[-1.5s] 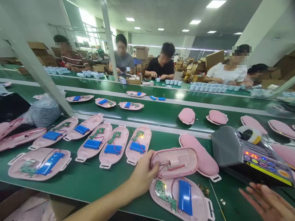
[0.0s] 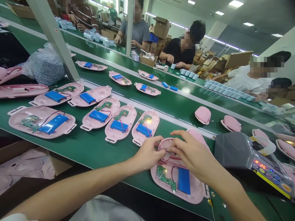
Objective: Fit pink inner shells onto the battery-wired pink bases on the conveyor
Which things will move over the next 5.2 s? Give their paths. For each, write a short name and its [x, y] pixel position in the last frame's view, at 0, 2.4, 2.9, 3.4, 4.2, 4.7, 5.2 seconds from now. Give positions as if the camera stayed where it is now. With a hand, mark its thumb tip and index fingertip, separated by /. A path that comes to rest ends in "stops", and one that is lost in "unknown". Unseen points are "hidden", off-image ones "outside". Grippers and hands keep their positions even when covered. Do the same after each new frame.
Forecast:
pink inner shell: [173, 152] [202, 112] stops
pink inner shell: hidden hidden hidden outside [185, 164] [182, 160] [181, 153]
pink base with battery: [147, 90] [179, 145] [184, 195] [173, 180] [177, 186] stops
left hand: [166, 154]/[167, 150] [184, 137]/[169, 130] [173, 203]/[154, 193] [149, 152]/[154, 155] [172, 154]/[172, 156] [177, 155]/[170, 144] [177, 150]/[171, 144]

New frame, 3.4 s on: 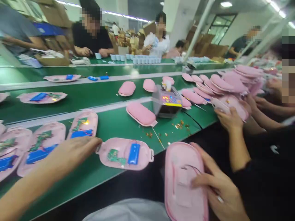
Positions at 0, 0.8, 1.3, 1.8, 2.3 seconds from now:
pink inner shell: [186, 182] [115, 137] [110, 136] [112, 126] [109, 134]
left hand: [87, 153]/[96, 151] [103, 139]/[104, 140] [108, 136]/[103, 132] [108, 133]/[109, 131] [105, 138]/[107, 134]
right hand: [185, 147]/[183, 160] [131, 130]/[126, 134] [110, 132]/[105, 131] [172, 110]/[170, 116] [118, 130]/[119, 135]

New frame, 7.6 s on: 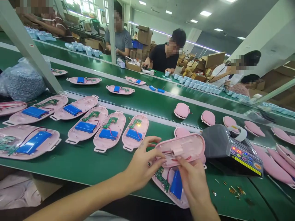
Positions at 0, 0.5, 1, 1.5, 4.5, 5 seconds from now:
pink inner shell: [180, 150] [179, 153] [160, 152] [165, 155] [181, 108] [181, 108]
pink base with battery: [120, 90] [120, 90] [120, 90] [120, 90] [157, 146] [170, 165]
left hand: [162, 158]/[164, 161] [167, 155]/[162, 155] [169, 156]/[166, 150] [167, 158]/[164, 160] [161, 151]/[158, 132] [172, 166]/[166, 163]
right hand: [177, 154]/[181, 142] [176, 158]/[182, 146] [241, 168]/[231, 169] [171, 154]/[169, 158] unknown

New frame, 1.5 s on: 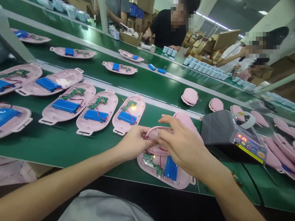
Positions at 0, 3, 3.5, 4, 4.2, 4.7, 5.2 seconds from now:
pink inner shell: [160, 140] [184, 90] stops
pink inner shell: hidden hidden hidden [201, 181] [185, 146] [176, 139] [170, 135]
pink base with battery: [120, 68] [152, 130] [165, 150] [166, 158] stops
left hand: [162, 143]/[159, 145] [156, 136]/[154, 115] [168, 152]/[160, 148] [167, 142]/[165, 146] [154, 129]/[154, 132] [162, 129]/[160, 122] unknown

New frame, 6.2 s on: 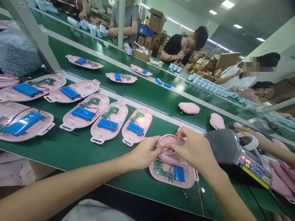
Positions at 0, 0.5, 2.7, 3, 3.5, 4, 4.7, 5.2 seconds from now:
pink inner shell: [174, 150] [167, 148] [177, 101] stops
pink inner shell: hidden hidden hidden hidden hidden outside [192, 173] [171, 159]
pink base with battery: [121, 78] [121, 78] [160, 168] [164, 171] [167, 177] [167, 179] [169, 182] [169, 182]
left hand: [164, 148]/[165, 150] [168, 145]/[166, 143] [160, 187]/[165, 165] [170, 181]/[164, 174] [173, 168]/[165, 163] unknown
right hand: [169, 141]/[177, 142] [170, 139]/[169, 138] unknown

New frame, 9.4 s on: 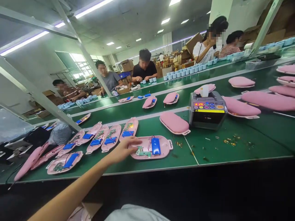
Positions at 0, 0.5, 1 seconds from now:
pink base with battery: [150, 148] [151, 148] [141, 145]
left hand: [140, 150]/[144, 145] [144, 144]/[145, 148] [133, 138]/[136, 141]

